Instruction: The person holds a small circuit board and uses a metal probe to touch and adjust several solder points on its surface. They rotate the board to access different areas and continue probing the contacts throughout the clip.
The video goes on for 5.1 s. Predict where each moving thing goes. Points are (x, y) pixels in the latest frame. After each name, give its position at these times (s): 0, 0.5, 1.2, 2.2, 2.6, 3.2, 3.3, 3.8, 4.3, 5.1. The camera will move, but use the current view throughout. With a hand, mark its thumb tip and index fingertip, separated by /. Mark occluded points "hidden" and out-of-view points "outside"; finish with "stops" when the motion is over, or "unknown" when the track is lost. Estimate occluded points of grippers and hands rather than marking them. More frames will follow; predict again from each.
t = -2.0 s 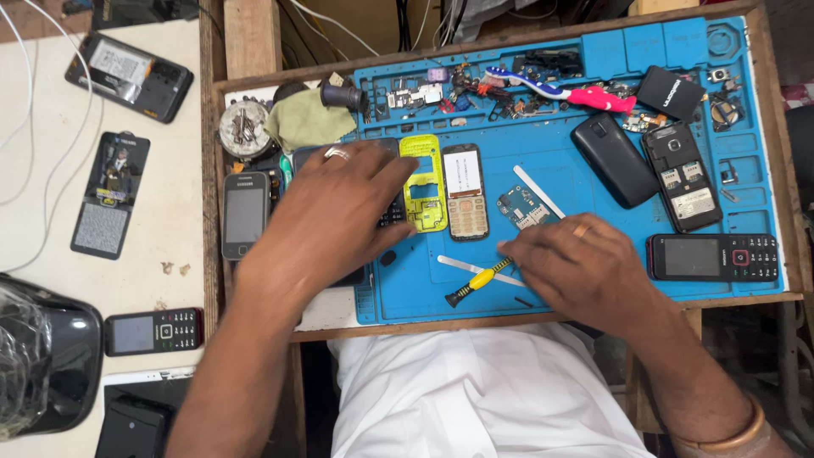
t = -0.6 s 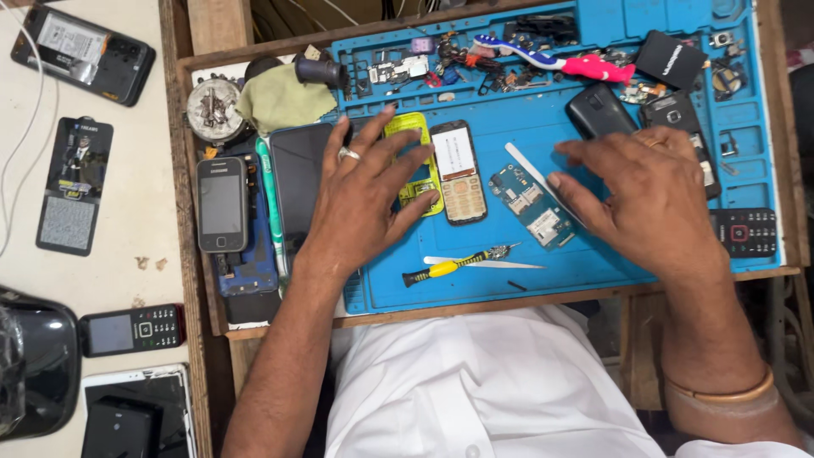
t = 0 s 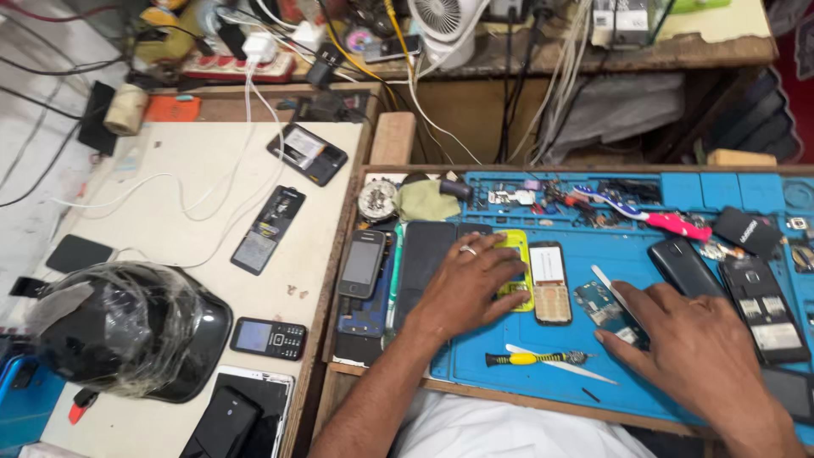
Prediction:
small teal circuit board: (608, 313) (629, 301) (586, 279) (583, 281) (601, 322) (600, 333) (596, 326) (566, 273) (562, 273) (608, 283)
left hand: (525, 297)/(521, 269) (527, 298)/(521, 270) (565, 303)/(567, 275) (562, 308)/(564, 278) (560, 308)/(572, 276) (561, 313)/(566, 280) (556, 304)/(560, 276) (513, 262)/(507, 246) (512, 259)/(503, 243) (551, 306)/(548, 247)
right hand: (605, 340)/(623, 290) (640, 311)/(655, 308) (598, 310)/(583, 294) (598, 318)/(586, 306) (612, 314)/(612, 297) (608, 311)/(610, 306) (609, 310)/(610, 300) (598, 314)/(597, 289) (591, 331)/(594, 285) (655, 286)/(644, 265)

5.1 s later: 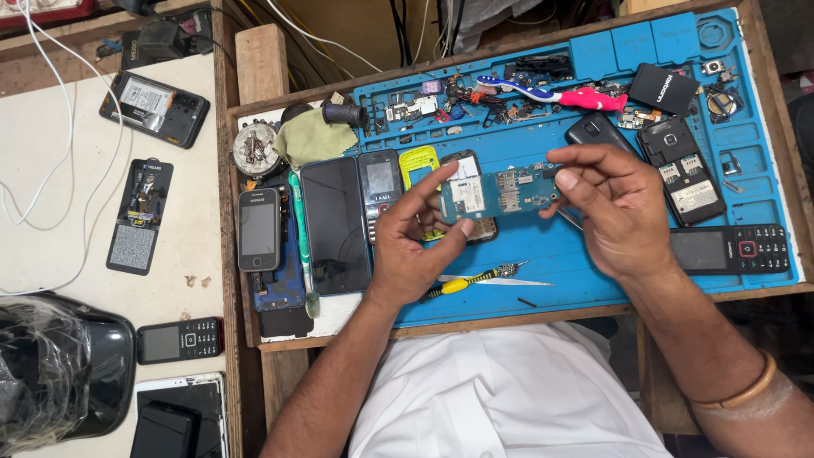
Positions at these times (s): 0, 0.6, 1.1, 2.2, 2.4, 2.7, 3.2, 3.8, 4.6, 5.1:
small teal circuit board: (501, 192) (511, 189) (500, 203) (388, 169) (388, 167) (391, 164) (402, 163) (426, 177) (447, 184) (449, 187)
long metal tweezers (probe): (568, 218) (568, 218) (568, 218) (568, 218) (540, 196) (545, 191) (558, 168) (582, 215) (573, 222) (570, 224)
left hand: (468, 227)/(452, 163) (491, 239)/(475, 188) (493, 230)/(470, 186) (382, 190)/(394, 146) (362, 183)/(412, 175) (362, 177)/(415, 176) (379, 178)/(419, 164) (437, 200)/(439, 171) (454, 209)/(455, 175) (454, 212)/(458, 177)
right hand: (567, 177)/(555, 157) (568, 178)/(560, 147) (540, 215)/(541, 176) (520, 231)/(540, 214) (544, 218)/(569, 205) (555, 207)/(573, 202) (570, 209)/(554, 165) (552, 224)/(556, 214) (530, 228)/(526, 210) (525, 234)/(524, 211)

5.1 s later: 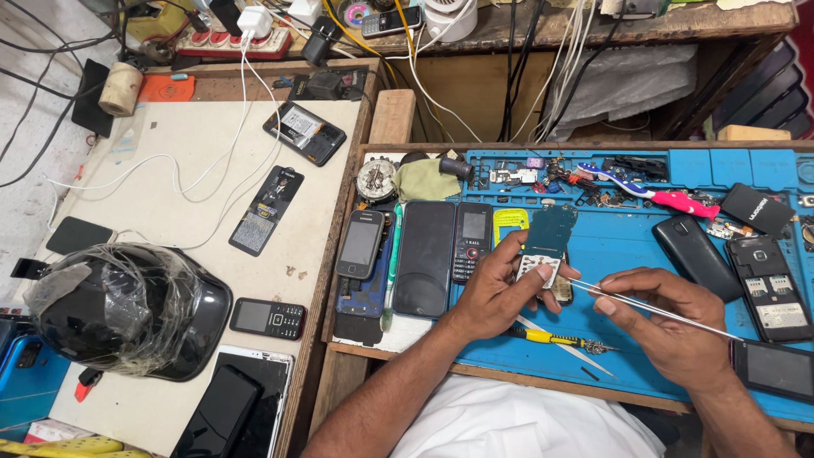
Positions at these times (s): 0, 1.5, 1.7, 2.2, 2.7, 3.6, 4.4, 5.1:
small teal circuit board: (546, 247) (561, 256) (560, 255) (564, 257) (565, 261) (549, 253) stops
left hand: (546, 269)/(555, 241) (558, 286)/(570, 252) (556, 287)/(568, 253) (559, 286)/(574, 249) (557, 280)/(572, 263) (547, 272)/(549, 264) (545, 281)/(548, 268) (548, 280)/(546, 271)
right hand: (606, 309)/(609, 288) (587, 302)/(595, 289) stops

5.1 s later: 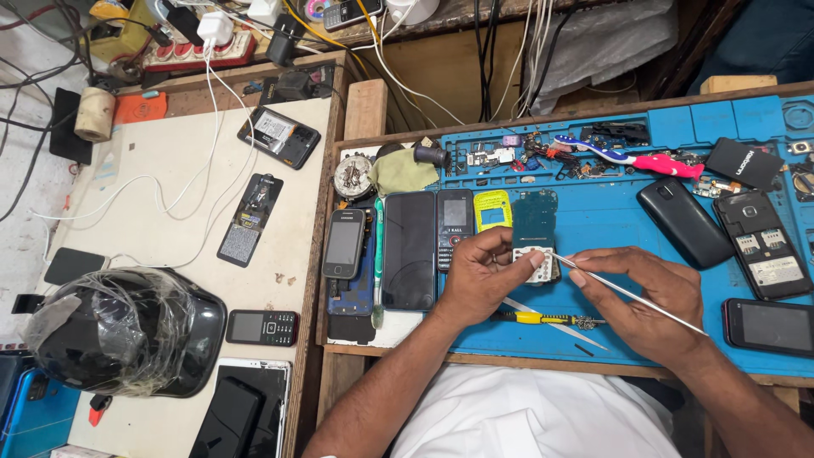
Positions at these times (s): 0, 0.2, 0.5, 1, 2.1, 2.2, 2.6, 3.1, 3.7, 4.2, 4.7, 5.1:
long metal tweezers (probe): (626, 293) (627, 290) (626, 295) (621, 293) (627, 293) (627, 294) (627, 295) (624, 301) (614, 299) stops
left hand: (535, 260)/(532, 250) (535, 260)/(536, 243) (536, 261)/(540, 239) (537, 263)/(540, 243) (532, 257)/(534, 235) (533, 259)/(535, 237) (534, 260)/(536, 238) (533, 261)/(538, 232) (536, 265)/(542, 238) stops

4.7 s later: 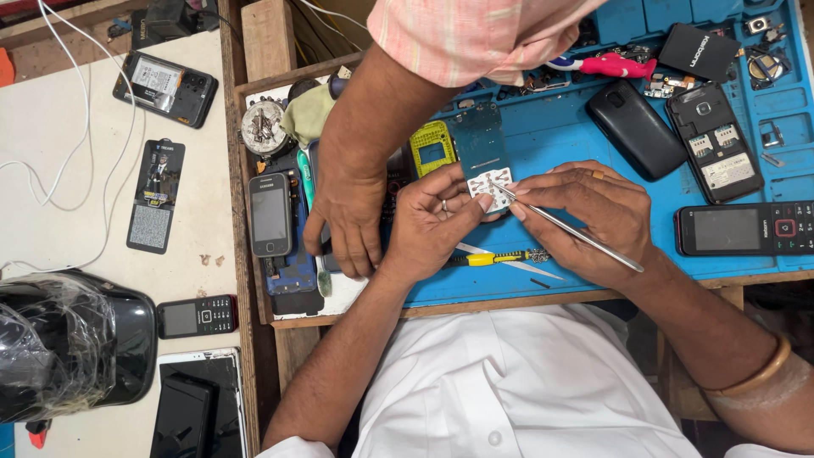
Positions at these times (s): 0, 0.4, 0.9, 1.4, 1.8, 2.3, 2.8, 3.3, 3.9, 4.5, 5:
right hand: (516, 209)/(524, 197) (516, 207)/(524, 198) (517, 204)/(527, 193) (518, 203)/(528, 192) (514, 210)/(521, 199) (511, 213)/(520, 203) (507, 214)/(516, 204) stops

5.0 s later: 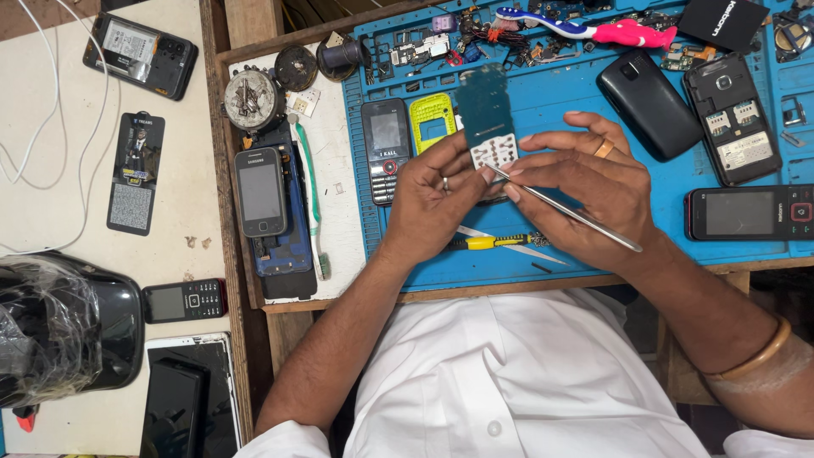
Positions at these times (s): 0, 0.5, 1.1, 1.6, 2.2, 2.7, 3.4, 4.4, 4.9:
small teal circuit board: (488, 125) (485, 124) (473, 118) (476, 118) (468, 119) (470, 121) (475, 131) (466, 128) (478, 153)
long metal tweezers (probe): (565, 209) (571, 206) (582, 199) (579, 198) (579, 200) (577, 201) (575, 205) (570, 210) (569, 212)
left hand: (486, 173)/(491, 129) (484, 173)/(488, 130) (477, 167)/(479, 128) (479, 169)/(482, 130) (475, 164)/(474, 129) (477, 167)/(476, 127) (477, 172)/(478, 138) stops
right hand: (509, 187)/(521, 183) (516, 184)/(526, 178) (524, 178)/(534, 173) (522, 176)/(533, 169) (524, 177)/(534, 172) (519, 180)/(531, 176) (520, 181)/(532, 177) stops

